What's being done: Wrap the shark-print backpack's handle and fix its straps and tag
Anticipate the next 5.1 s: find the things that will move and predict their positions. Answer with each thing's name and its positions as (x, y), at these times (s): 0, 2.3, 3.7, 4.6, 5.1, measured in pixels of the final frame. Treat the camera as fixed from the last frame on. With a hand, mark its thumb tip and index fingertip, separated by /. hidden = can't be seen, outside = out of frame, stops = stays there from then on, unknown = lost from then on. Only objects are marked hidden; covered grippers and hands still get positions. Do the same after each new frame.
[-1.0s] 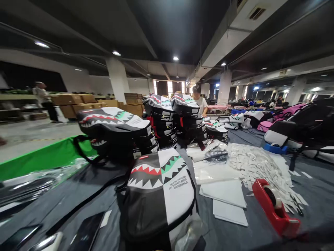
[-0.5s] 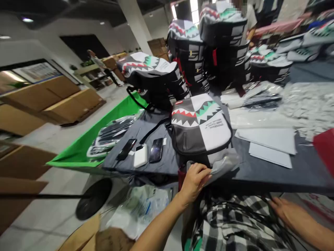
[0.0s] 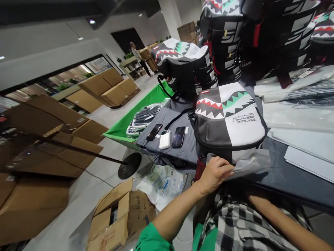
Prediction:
shark-print backpack: (230, 125) (230, 127) (227, 129) (235, 114) (221, 118)
translucent plastic handle wrap: (248, 164) (248, 168) (235, 170) (244, 132) (223, 147)
left hand: (235, 173)/(234, 168) (229, 170)/(230, 166) (229, 175)/(221, 169) (222, 130)/(218, 136) unknown

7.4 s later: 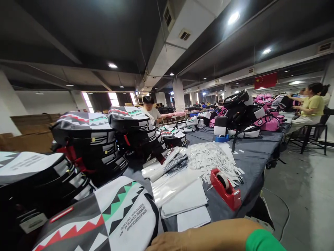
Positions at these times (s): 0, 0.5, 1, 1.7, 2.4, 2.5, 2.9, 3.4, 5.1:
shark-print backpack: hidden hidden outside outside outside outside (106, 250) outside outside

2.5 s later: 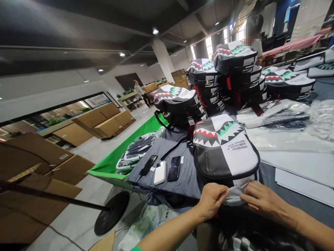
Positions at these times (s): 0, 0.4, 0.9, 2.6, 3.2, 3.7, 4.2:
translucent plastic handle wrap: (234, 196) (232, 194) (238, 196) (243, 207) (231, 199) (251, 191) (250, 189)
left hand: (229, 192)/(228, 195) (230, 190)/(227, 195) (231, 207)/(236, 203) (228, 215)/(231, 217) (216, 203)/(222, 201) (252, 191)/(248, 203) (249, 202)/(247, 205)
right hand: (246, 198)/(240, 199) (244, 198)/(234, 201) (238, 205)/(235, 209) (264, 196)/(261, 200) (240, 200)/(237, 200) (253, 196)/(247, 197) (258, 181)/(258, 181)

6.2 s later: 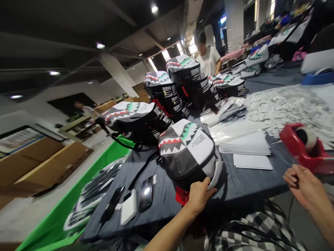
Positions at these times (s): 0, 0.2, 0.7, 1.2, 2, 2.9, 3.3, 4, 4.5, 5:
translucent plastic handle wrap: (216, 176) (213, 174) (214, 174) (217, 174) (217, 171) (217, 170) (216, 169) (216, 170) (217, 171) (212, 177)
strip of clear tape: hidden (315, 157) outside (281, 185) (218, 185) (217, 183) (213, 180) hidden hidden hidden
left hand: (214, 188)/(210, 185) (211, 187)/(209, 185) (210, 186)/(208, 185) (212, 187)/(210, 185) (220, 186)/(209, 191) (214, 178)/(211, 193) (214, 178)/(213, 192) (215, 180)/(212, 187) (215, 184)/(216, 184) (215, 183)/(216, 182)
right hand: (286, 161)/(296, 171) (315, 164)/(321, 171) outside unknown

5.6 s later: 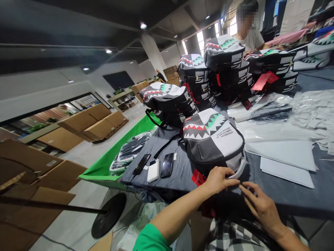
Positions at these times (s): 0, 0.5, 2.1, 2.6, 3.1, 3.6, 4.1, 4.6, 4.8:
shark-print backpack: (213, 143) (215, 144) (215, 153) (214, 153) (212, 153) (207, 154) (204, 148) stops
translucent plastic handle wrap: (240, 171) (235, 178) (234, 193) (236, 196) (238, 199) (238, 199) (215, 186) stops
left hand: (239, 183)/(237, 182) (224, 185)/(221, 177) (205, 194)/(208, 190) unknown
right hand: (247, 194)/(239, 189) (237, 177)/(237, 181) (245, 174)/(249, 175) unknown

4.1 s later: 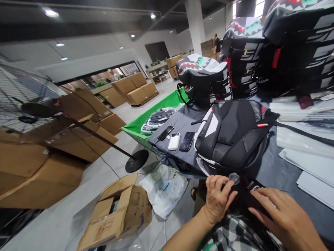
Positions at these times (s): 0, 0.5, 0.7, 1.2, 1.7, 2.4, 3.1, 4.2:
translucent plastic handle wrap: (233, 179) (234, 180) (232, 177) (233, 176) (237, 178) (237, 177) (207, 167) (218, 179)
left hand: (235, 192)/(233, 185) (232, 190)/(234, 183) (229, 183)/(233, 185) (236, 184)/(235, 186) (231, 183)/(232, 181) (236, 181)/(234, 184) (230, 175)/(230, 179) (213, 191)/(215, 189)
right hand: (254, 203)/(251, 192) (247, 186)/(241, 180) (245, 185)/(236, 181) (243, 183)/(239, 180) (253, 178)/(248, 178) (246, 178)/(243, 178) (242, 184)/(232, 179) (243, 181)/(233, 180)

